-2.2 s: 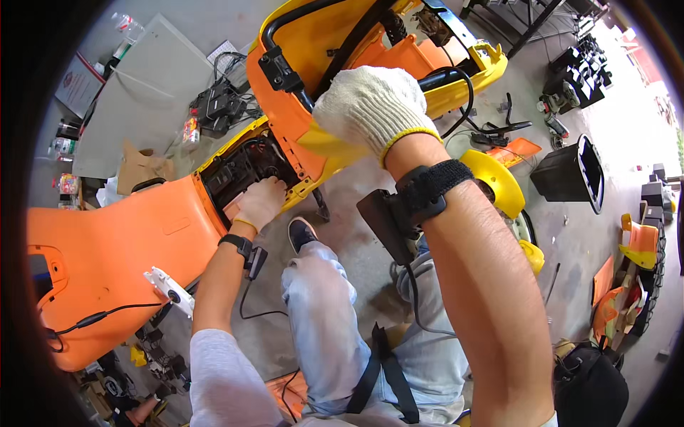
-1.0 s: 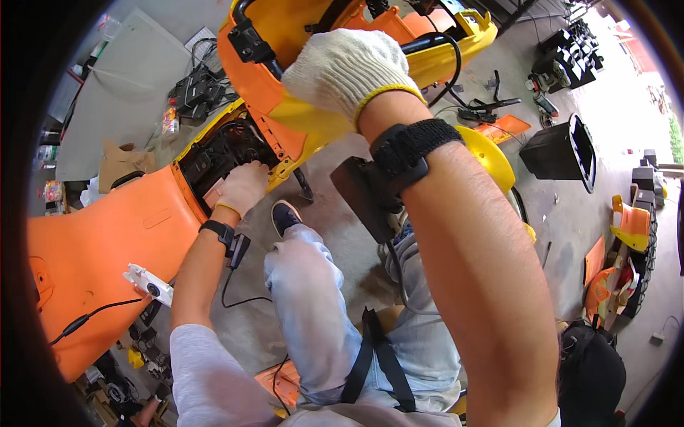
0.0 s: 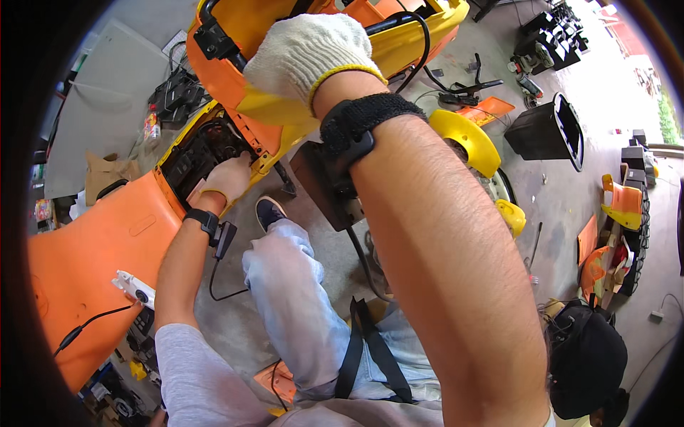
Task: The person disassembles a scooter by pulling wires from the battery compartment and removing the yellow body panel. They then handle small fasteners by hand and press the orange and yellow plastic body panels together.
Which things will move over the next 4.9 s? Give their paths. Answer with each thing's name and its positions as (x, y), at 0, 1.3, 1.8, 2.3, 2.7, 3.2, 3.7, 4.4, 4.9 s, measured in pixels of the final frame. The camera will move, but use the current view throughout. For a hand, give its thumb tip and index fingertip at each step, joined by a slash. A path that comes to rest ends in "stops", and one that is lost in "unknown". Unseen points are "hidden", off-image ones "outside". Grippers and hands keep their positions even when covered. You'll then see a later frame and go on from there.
left hand: (246, 168)/(242, 166) (230, 146)/(238, 154) (200, 219)/(220, 206) (238, 167)/(238, 164) (239, 171)/(239, 169) (242, 171)/(241, 169) (245, 169)/(241, 170) (245, 160)/(238, 167) (246, 166)/(245, 165)
right hand: (264, 60)/(281, 56) (275, 54)/(295, 51) (286, 61)/(303, 58) (273, 61)/(293, 60) (263, 53)/(292, 58) (259, 56)/(291, 62) (272, 66)/(287, 60) (265, 66)/(278, 58) (264, 66)/(278, 57)

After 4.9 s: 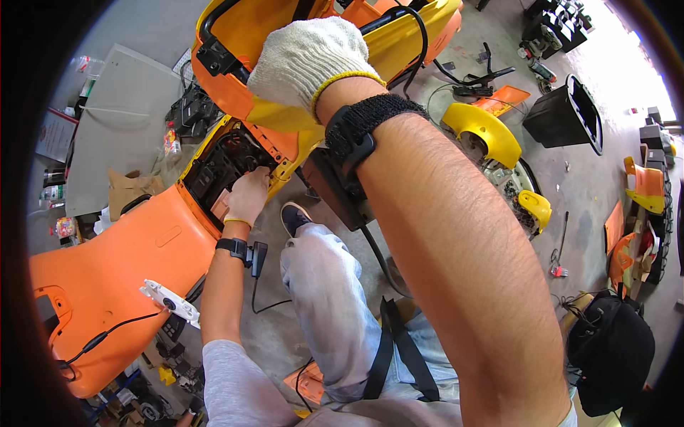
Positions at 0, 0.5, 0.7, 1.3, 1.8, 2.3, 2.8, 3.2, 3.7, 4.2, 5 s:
yellow and orange scooter body panel: (305, 45) (302, 47) (301, 47) (300, 50) (302, 46) (320, 35) (324, 33) (329, 33) (323, 33) (321, 29) (318, 40)
left hand: (265, 175)/(265, 174) (264, 171)/(259, 174) (265, 172)/(265, 167) (262, 172)/(263, 170) (265, 180)/(261, 181) (267, 179)/(263, 179) (273, 176)/(270, 176) (273, 176)/(270, 177) (270, 177)/(267, 179) (253, 193)/(256, 199) (261, 225)/(260, 253)

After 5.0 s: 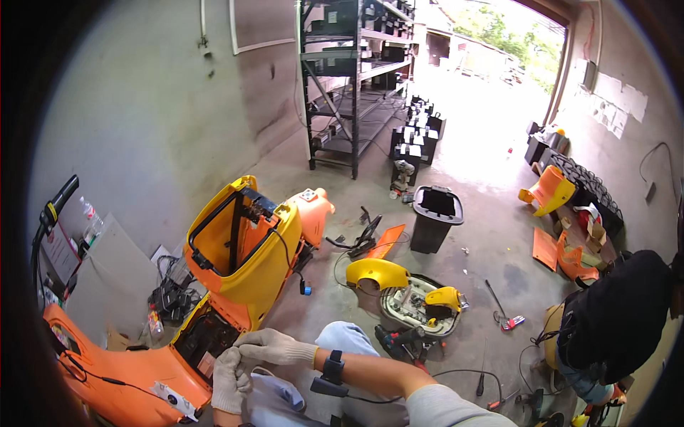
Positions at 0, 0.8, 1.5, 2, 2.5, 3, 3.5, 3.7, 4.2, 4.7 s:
small metal screw: hidden hidden (260, 338) (276, 335) hidden hidden hidden hidden hidden hidden
left hand: (232, 348)/(234, 365) (246, 342)/(251, 357) (257, 346)/(264, 343) (265, 347)/(273, 342) (246, 336)/(254, 335) (249, 341)/(249, 332) (248, 339)/(252, 334) (242, 338)/(249, 334) stops
right hand: (242, 354)/(238, 349) (258, 350)/(259, 351) (266, 333)/(268, 335) (280, 331)/(277, 328) (270, 334)/(267, 332) (263, 340)/(264, 334) (260, 341)/(265, 335) (260, 342)/(264, 337) (257, 347)/(262, 341) (262, 338)/(265, 336)

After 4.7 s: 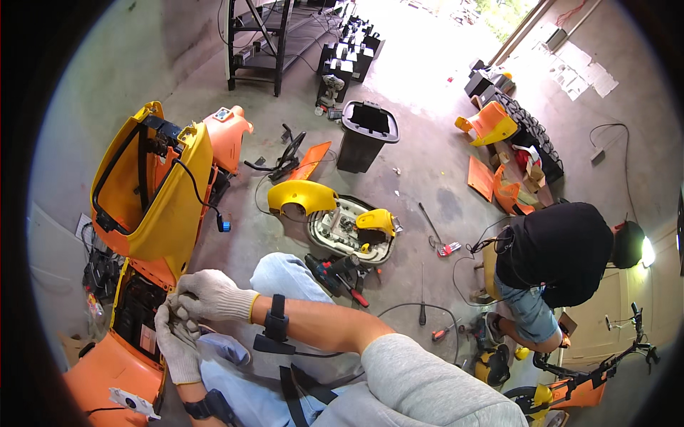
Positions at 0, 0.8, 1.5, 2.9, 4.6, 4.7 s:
left hand: (161, 306)/(170, 298) (166, 306)/(173, 297) (170, 304)/(180, 300) (184, 301)/(192, 300) (175, 303)/(185, 294) (175, 303)/(184, 294)
right hand: (184, 300)/(186, 296) (184, 300)/(183, 293) (187, 300)/(183, 291) (183, 292)/(175, 277) (176, 295)/(172, 288) (175, 295)/(171, 288)

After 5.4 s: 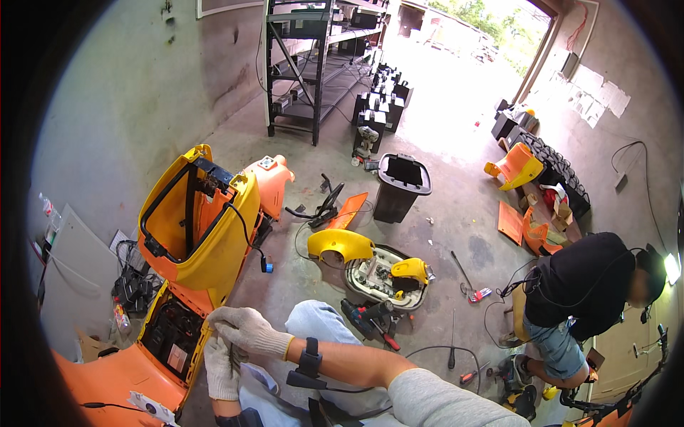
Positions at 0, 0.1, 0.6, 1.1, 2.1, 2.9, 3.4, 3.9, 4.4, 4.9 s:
small metal screw: hidden hidden hidden hidden hidden hidden hidden (232, 335) (216, 397) (199, 348)
left hand: (217, 332)/(227, 328) (217, 333)/(227, 329) (225, 332)/(237, 332) (184, 335)/(191, 328) (186, 339)/(186, 330) (212, 322)/(218, 312) (221, 324)/(221, 315) (231, 346)/(245, 346) (215, 401)/(225, 400) (201, 352)/(206, 352)
right hand: (219, 325)/(214, 319) (218, 326)/(214, 320) (224, 324)/(220, 321) (267, 283)/(263, 277) (393, 320)/(399, 321) (404, 316)/(403, 319) (364, 268)/(357, 270) (196, 239)/(196, 224) (186, 246)/(204, 241) (185, 255)/(200, 250)

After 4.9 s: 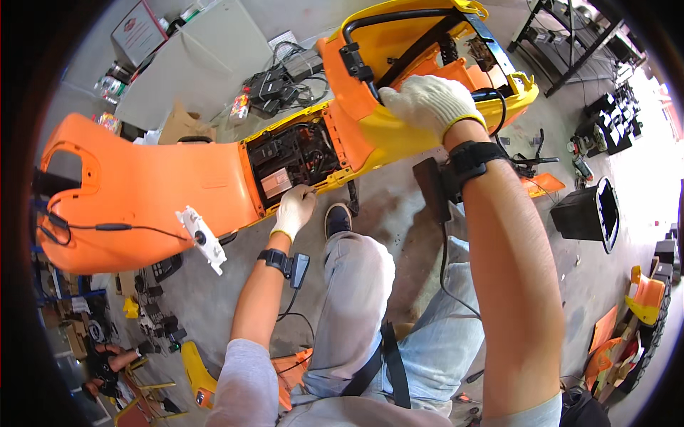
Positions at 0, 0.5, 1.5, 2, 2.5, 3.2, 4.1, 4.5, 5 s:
yellow and orange scooter body panel: (422, 91) (407, 89) (406, 82) (403, 71) (412, 78) (420, 76) (415, 79) (419, 79) (410, 86)
left hand: (312, 195)/(316, 197) (338, 175)/(331, 178) (338, 176)/(333, 174) (342, 168)/(336, 167) (351, 174)/(342, 168) (332, 177)/(329, 171) (338, 179)/(333, 172) (345, 174)/(343, 173) (336, 180)/(332, 173)
right hand: (393, 99)/(410, 105) (387, 89)/(400, 102) (376, 95)/(383, 96) (371, 95)/(379, 93) (369, 101)/(377, 102) (377, 105)/(382, 106) (380, 104)/(385, 108) (399, 94)/(411, 99) (385, 100)/(396, 100)

